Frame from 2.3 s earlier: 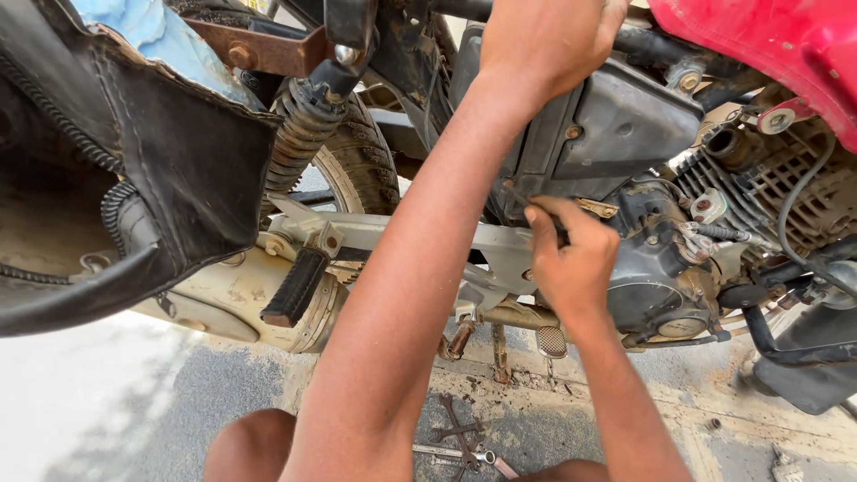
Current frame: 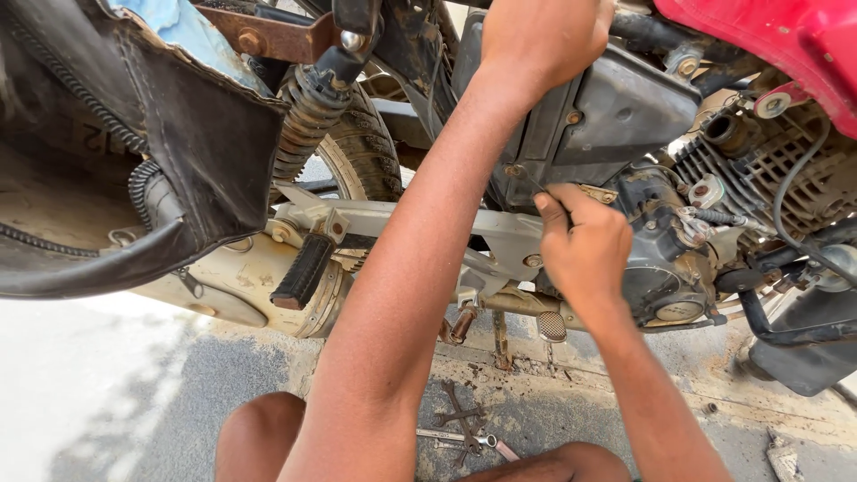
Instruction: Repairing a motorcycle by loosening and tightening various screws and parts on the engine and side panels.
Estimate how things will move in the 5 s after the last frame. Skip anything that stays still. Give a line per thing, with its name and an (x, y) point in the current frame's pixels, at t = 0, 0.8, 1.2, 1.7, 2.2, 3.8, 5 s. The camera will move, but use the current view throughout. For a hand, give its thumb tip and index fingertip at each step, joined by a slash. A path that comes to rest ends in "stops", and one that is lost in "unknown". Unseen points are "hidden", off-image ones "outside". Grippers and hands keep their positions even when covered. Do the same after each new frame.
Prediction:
small dark metal wrench: (542, 191) (542, 168) (497, 201) (544, 205) (550, 195) (555, 184) (554, 169)
right hand: (542, 192)/(546, 190) (540, 175)/(562, 167) (501, 206)/(510, 233) (533, 214)/(525, 239) (544, 193)/(554, 198) (555, 180)/(569, 179) (531, 167)/(583, 141)

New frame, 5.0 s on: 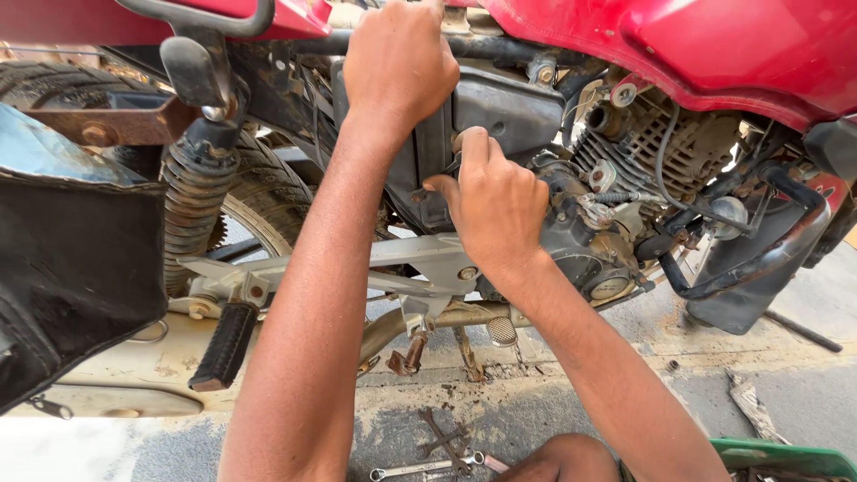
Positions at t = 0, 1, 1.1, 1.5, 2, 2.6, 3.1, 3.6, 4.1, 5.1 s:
small dark metal wrench: (449, 179) (456, 189) (455, 192) (449, 207) (440, 224) (419, 221) (400, 221) (386, 203) (372, 227) (437, 216)
right hand: (428, 181)/(466, 148) (435, 190)/(480, 176) (436, 192)/(480, 185) (437, 204)/(467, 218) (432, 218)/(451, 228) (418, 221)/(420, 240) (395, 217)/(386, 241) (390, 195)/(361, 206) (380, 189)/(385, 196) (434, 227)/(450, 219)

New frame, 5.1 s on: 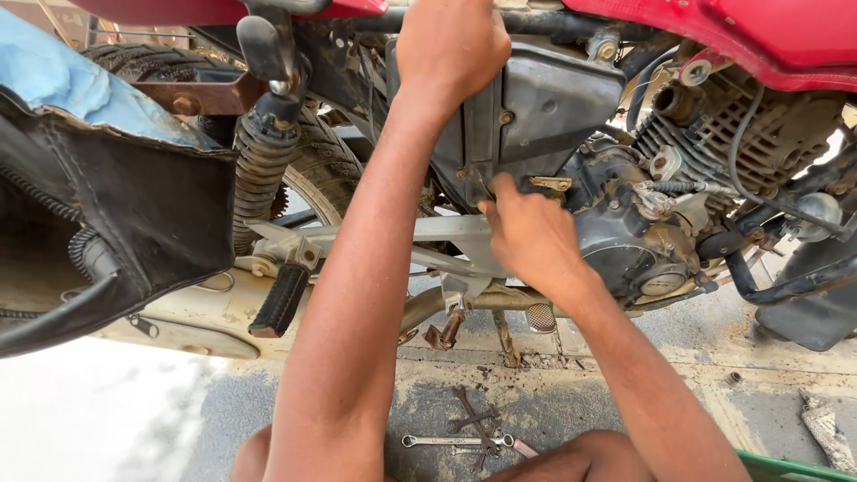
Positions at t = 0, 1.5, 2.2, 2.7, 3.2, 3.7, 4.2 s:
small dark metal wrench: (487, 195) hidden hidden hidden (474, 151) (502, 170) (474, 196)
left hand: (488, 12)/(482, 10) (498, 17)/outside (504, 25)/(487, 2) (509, 21)/outside (505, 29)/outside (509, 22)/outside (500, 20)/outside
right hand: (484, 206)/(500, 199) (444, 163)/(446, 153) (450, 170)/(456, 151) (456, 162)/(458, 153) (462, 164)/(487, 141) (483, 169)/(524, 167) (471, 193)/(482, 213)

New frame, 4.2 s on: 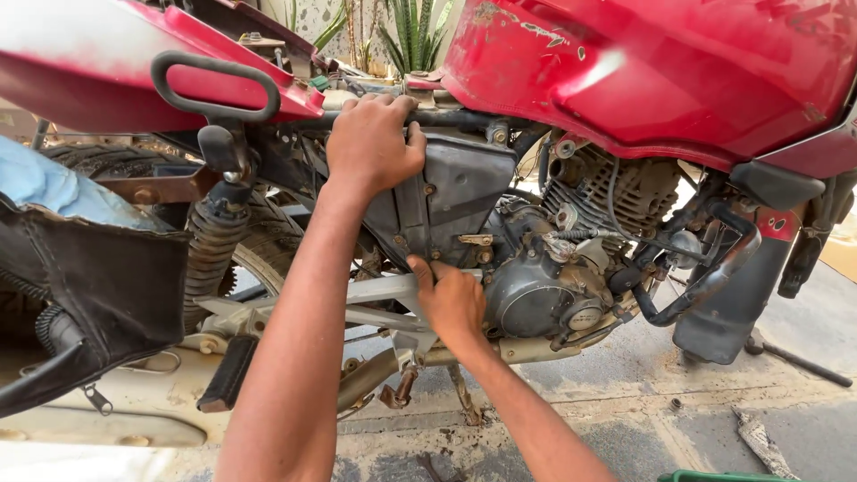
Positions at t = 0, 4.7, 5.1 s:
left hand: (413, 129)/(406, 112) (398, 204)/(374, 185) (397, 204)/(371, 173)
right hand: (411, 260)/(426, 277) outside outside

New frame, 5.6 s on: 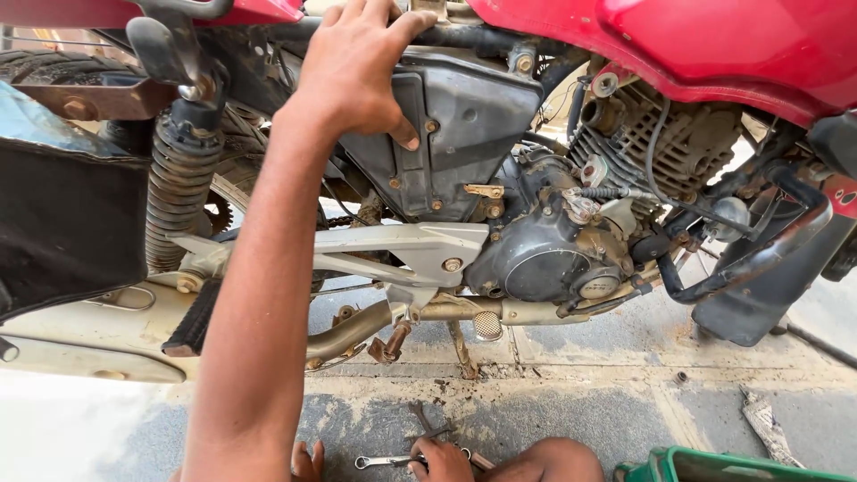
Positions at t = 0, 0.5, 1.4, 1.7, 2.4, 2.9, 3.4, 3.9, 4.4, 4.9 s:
small dark metal wrench: hidden hidden (455, 206) (432, 187) (401, 171) (391, 172) (385, 167) (404, 172) (427, 193) (425, 215)
left hand: (409, 142)/(427, 13) (409, 139)/(430, 13) (421, 128)/outside (410, 113)/outside (410, 97)/(425, 4) (409, 98)/(427, 8) (410, 109)/(412, 37) (410, 131)/(401, 19) (408, 133)/(401, 11) (410, 133)/(404, 8)
right hand: (410, 467)/(416, 454) (412, 463)/(417, 453) (487, 203)/(472, 195) (453, 176)/(442, 174) (407, 158)/(398, 150) (402, 163)/(387, 155) (392, 149)/(385, 146) (424, 159)/(416, 141) (454, 193)/(456, 193) (434, 227)/(436, 237)

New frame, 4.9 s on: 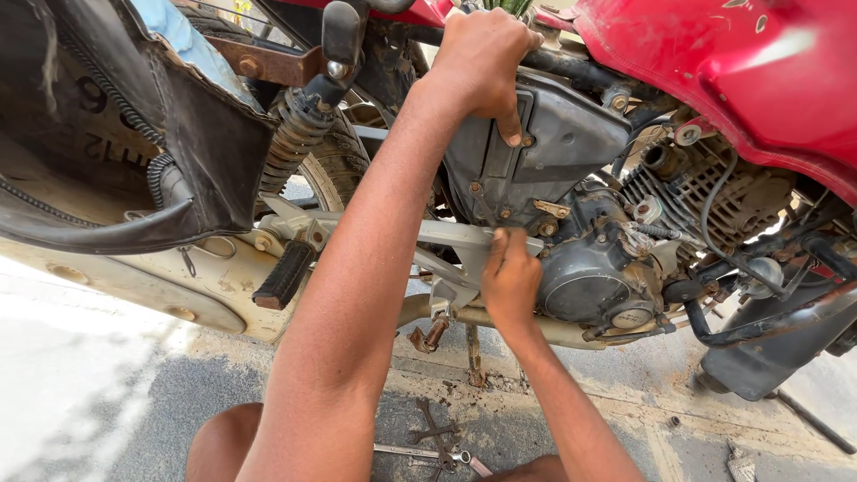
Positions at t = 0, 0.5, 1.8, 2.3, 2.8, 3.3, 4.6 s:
small dark metal wrench: (494, 221) (461, 233) (449, 211) (445, 200) (453, 192) (425, 243) (499, 184)
left hand: (508, 145)/(531, 37) (507, 144)/(519, 58) (516, 151)/(499, 86) (511, 153)/(535, 58) (509, 154)/(538, 50) (511, 155)/(545, 39) (487, 155)/(530, 39)
right hand: (501, 233)/(500, 243) (462, 233)/(442, 257) (436, 199)/(407, 219) (424, 192)/(413, 219) (436, 178)/(424, 205) (435, 254)/(423, 299) (489, 180)/(512, 164)

